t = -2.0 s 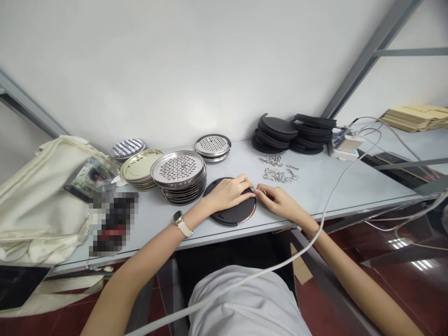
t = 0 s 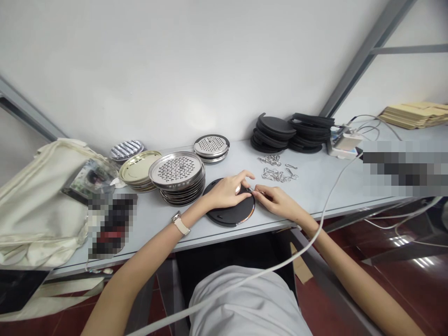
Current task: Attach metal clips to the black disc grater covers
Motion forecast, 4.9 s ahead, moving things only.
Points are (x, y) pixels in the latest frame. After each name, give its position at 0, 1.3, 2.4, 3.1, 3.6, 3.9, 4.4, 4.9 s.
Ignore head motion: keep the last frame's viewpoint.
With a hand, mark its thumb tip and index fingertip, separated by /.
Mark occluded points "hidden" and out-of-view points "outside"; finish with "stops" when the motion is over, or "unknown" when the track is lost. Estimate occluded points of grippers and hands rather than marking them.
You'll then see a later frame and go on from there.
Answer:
left hand: (250, 195)/(255, 180) (250, 193)/(258, 188) (249, 196)/(247, 194) (250, 195)/(248, 190) stops
right hand: (255, 194)/(264, 202) (253, 192)/(257, 203) (252, 193)/(254, 203) (252, 191)/(253, 202) (252, 191)/(254, 203) (251, 192)/(254, 203) (253, 192)/(256, 203) (253, 192)/(259, 203)

